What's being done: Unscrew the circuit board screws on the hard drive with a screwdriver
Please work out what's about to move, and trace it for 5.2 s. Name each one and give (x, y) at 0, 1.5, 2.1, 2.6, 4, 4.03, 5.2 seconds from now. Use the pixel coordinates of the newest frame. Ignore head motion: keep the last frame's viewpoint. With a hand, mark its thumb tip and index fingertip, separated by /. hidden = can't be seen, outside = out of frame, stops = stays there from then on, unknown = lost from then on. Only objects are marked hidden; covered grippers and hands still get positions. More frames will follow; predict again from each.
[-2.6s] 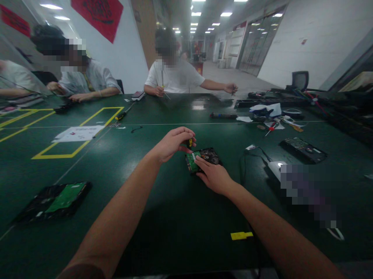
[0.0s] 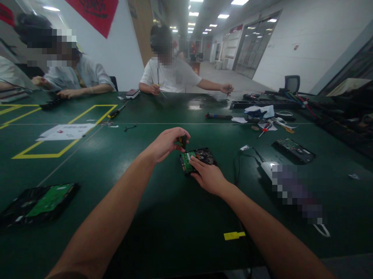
left hand: (185, 133)/(189, 136) (184, 133)/(189, 136) (189, 134)/(193, 136) (186, 133)/(187, 133) (185, 132)/(189, 135) (185, 132)/(189, 135) (185, 131)/(189, 129)

